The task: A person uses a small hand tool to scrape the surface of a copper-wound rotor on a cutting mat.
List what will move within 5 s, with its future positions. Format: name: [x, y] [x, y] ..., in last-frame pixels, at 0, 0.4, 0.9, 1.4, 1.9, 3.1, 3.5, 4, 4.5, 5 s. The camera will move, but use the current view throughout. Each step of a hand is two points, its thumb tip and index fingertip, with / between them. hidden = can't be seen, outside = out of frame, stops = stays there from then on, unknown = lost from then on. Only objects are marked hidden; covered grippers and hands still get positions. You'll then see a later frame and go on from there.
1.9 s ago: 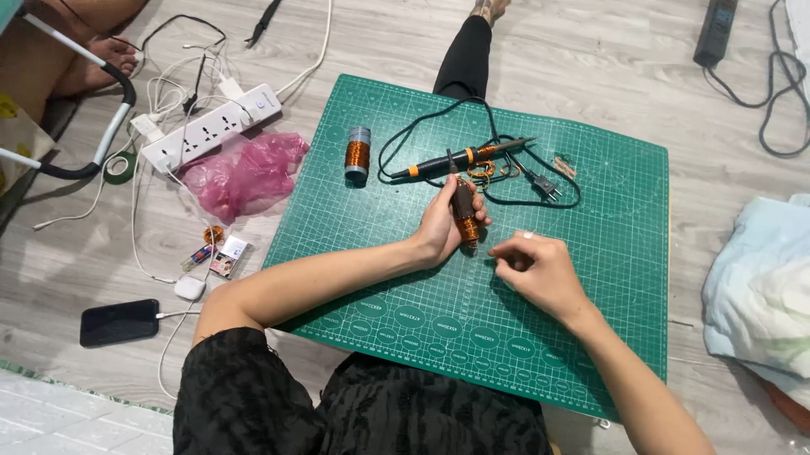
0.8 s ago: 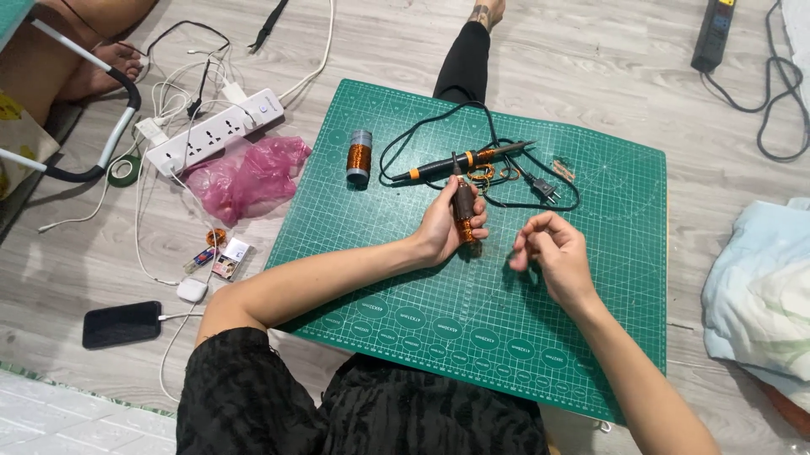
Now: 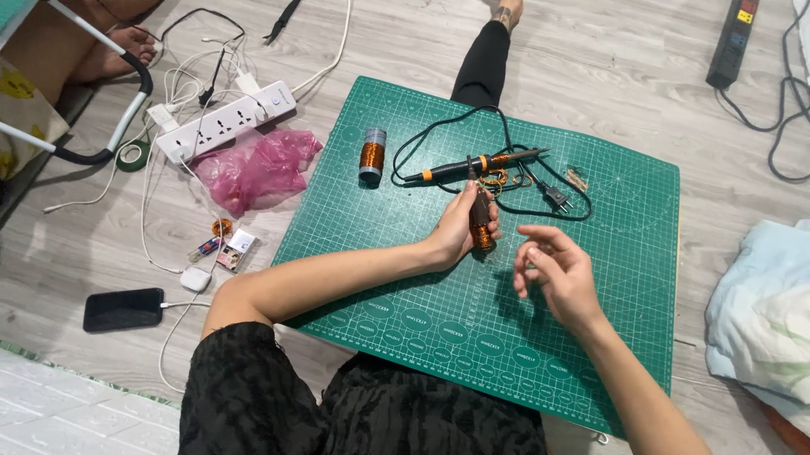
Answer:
copper-wound motor rotor: [480, 211] [483, 215] [488, 226] [501, 249] [514, 271] [519, 276] [520, 275] [503, 254] stops
left hand: [467, 180]/[488, 194] [478, 182]/[494, 201] [493, 194]/[505, 216] [511, 227]/[524, 254] [518, 263]/[521, 288] [523, 266]/[534, 287] [522, 265]/[532, 288] [511, 234]/[522, 259] [509, 227]/[524, 248] [508, 229]/[532, 241]
right hand: [533, 249]/[521, 227] [562, 234]/[549, 227] [545, 235]/[540, 230] [548, 233]/[537, 229] [548, 233]/[537, 229] [535, 236]/[529, 230] [534, 237]/[527, 231] [541, 239]/[534, 230] [543, 241]/[529, 232] [527, 245]/[525, 240]

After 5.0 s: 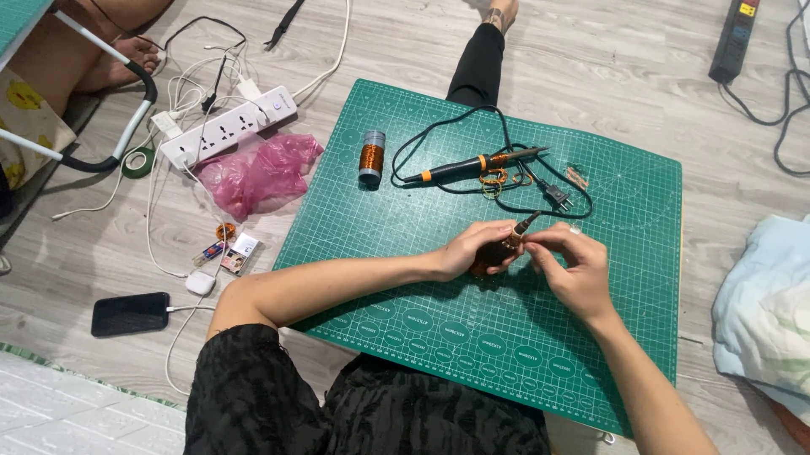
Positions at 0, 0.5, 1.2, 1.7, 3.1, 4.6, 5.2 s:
copper-wound motor rotor: [501, 249] [502, 252] [513, 258] [519, 266] [494, 229] [485, 226] [482, 225]
left hand: [508, 228]/[532, 239] [510, 232]/[531, 250] [518, 244]/[527, 269] [525, 255]/[539, 261] [502, 222]/[502, 219] [490, 199]/[504, 213] [495, 199]/[508, 214]
right hand: [527, 243]/[524, 238] [536, 242]/[528, 233] [541, 244]/[530, 240] [543, 238]/[543, 236] [530, 251]/[526, 226] [532, 235]/[529, 216] [530, 401]/[512, 395]

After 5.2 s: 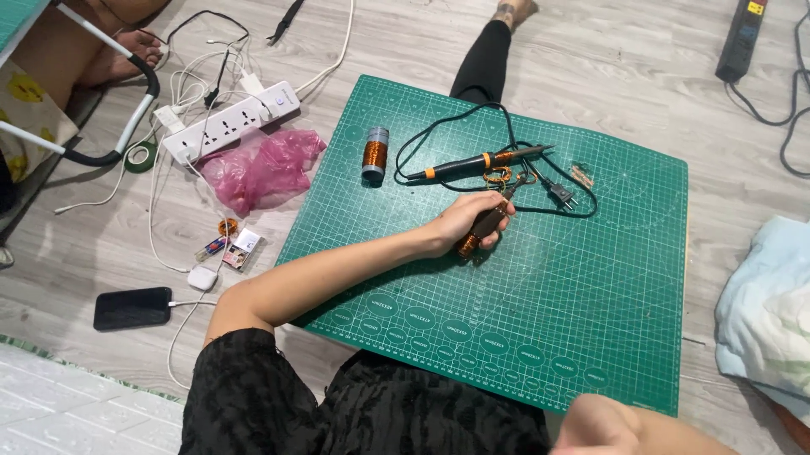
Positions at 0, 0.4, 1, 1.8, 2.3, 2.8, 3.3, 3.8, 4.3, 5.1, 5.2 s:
copper-wound motor rotor: [486, 224] [487, 223] [485, 217] [478, 210] [480, 210] [481, 208] [477, 206] [484, 215] stops
left hand: [498, 198]/[512, 214] [502, 196]/[514, 216] [488, 185]/[504, 195] [477, 176]/[493, 184] [476, 176]/[495, 184] [475, 177]/[492, 182] [467, 174]/[483, 177] [484, 181]/[500, 188] stops
right hand: [533, 403]/[515, 397] [567, 436]/[524, 436] [506, 259]/[504, 252] [505, 248]/[498, 237] [513, 246]/[500, 245] [517, 239]/[504, 241] [506, 269]/[506, 277] [538, 243]/[528, 232] [516, 248]/[509, 250] [541, 252]/[527, 265] [549, 242]/[539, 248]

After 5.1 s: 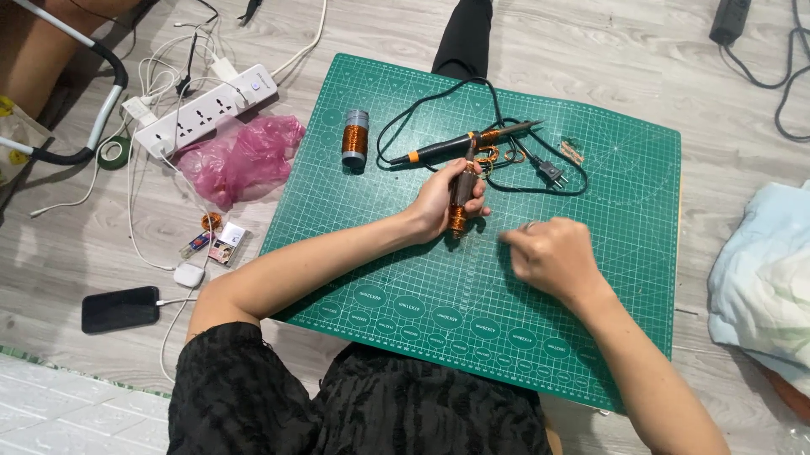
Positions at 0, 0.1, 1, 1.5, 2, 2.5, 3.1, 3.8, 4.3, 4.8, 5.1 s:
copper-wound motor rotor: [462, 192] [466, 195] [470, 201] [467, 193] [466, 196] [469, 202] [473, 206] [473, 206] [473, 207] [474, 203] [465, 193]
left hand: [460, 159]/[477, 166] [465, 160]/[481, 168] [474, 167]/[491, 175] [458, 161]/[474, 165] [463, 160]/[480, 170] [474, 168]/[488, 176] [484, 174]/[495, 188] [483, 172]/[494, 186] [484, 174]/[495, 186] [478, 168]/[492, 178] [457, 161]/[473, 166]
right hand: [528, 233]/[515, 246] [537, 222]/[526, 229] [491, 228]/[490, 231] [466, 268]/[457, 274] [529, 230]/[506, 234] [584, 196]/[555, 195] [560, 194]/[577, 205] [572, 205]/[565, 202] [494, 229]/[492, 224] [491, 243]/[484, 238] [481, 259]/[472, 260]

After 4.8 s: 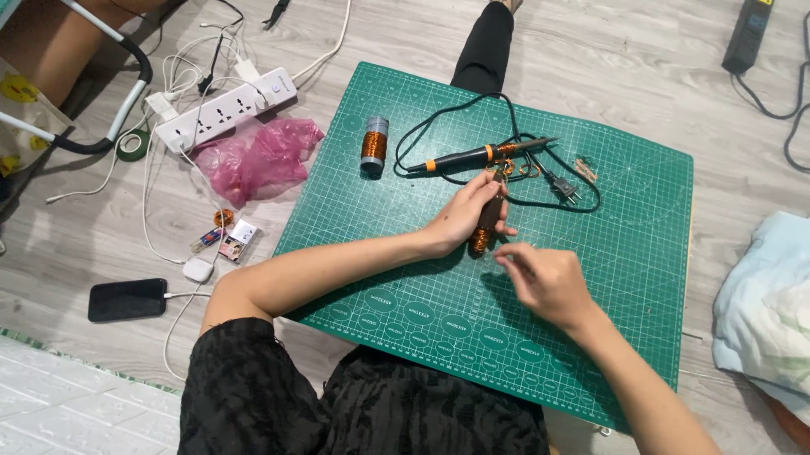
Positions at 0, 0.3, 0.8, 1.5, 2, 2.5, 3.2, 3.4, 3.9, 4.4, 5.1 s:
copper-wound motor rotor: [489, 215] [479, 204] [480, 210] [481, 202] [475, 201] [484, 208] [485, 211] [485, 212] [485, 208] stops
left hand: [494, 181]/[508, 192] [473, 173]/[488, 178] [482, 175]/[498, 184] [473, 169]/[488, 174] [472, 169]/[488, 176] [483, 173]/[498, 182] [487, 176]/[503, 184] [488, 178]/[504, 185] [487, 175]/[501, 182] [489, 176]/[501, 184] [479, 172]/[492, 177]
right hand: [504, 256]/[498, 250] [493, 270]/[484, 271] [574, 219]/[556, 211] [537, 270]/[521, 274] [535, 261]/[524, 263] [586, 203]/[578, 202] [494, 247]/[505, 239] [499, 245]/[504, 243] [521, 226]/[521, 229] [527, 221]/[527, 225] [490, 269]/[487, 273]

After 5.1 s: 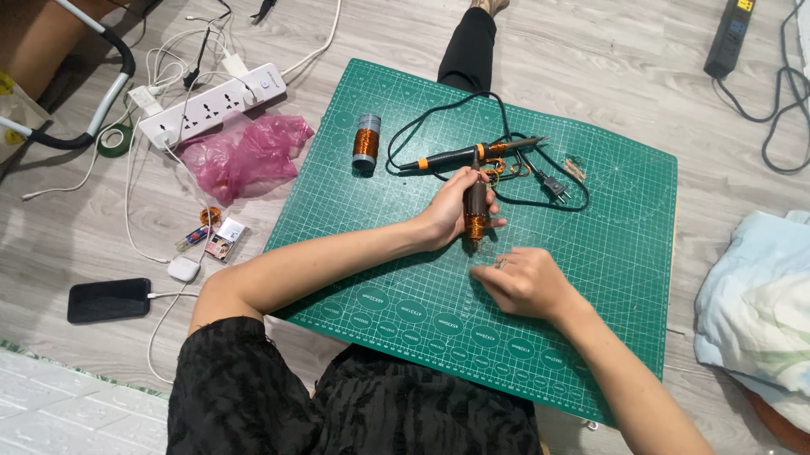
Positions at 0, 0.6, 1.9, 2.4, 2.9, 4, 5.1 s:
right hand: [482, 267]/[479, 271] [546, 211]/[540, 213] [491, 273]/[501, 276] [543, 226]/[535, 230] [492, 236]/[491, 225] [493, 250]/[493, 254] [555, 220]/[554, 218]

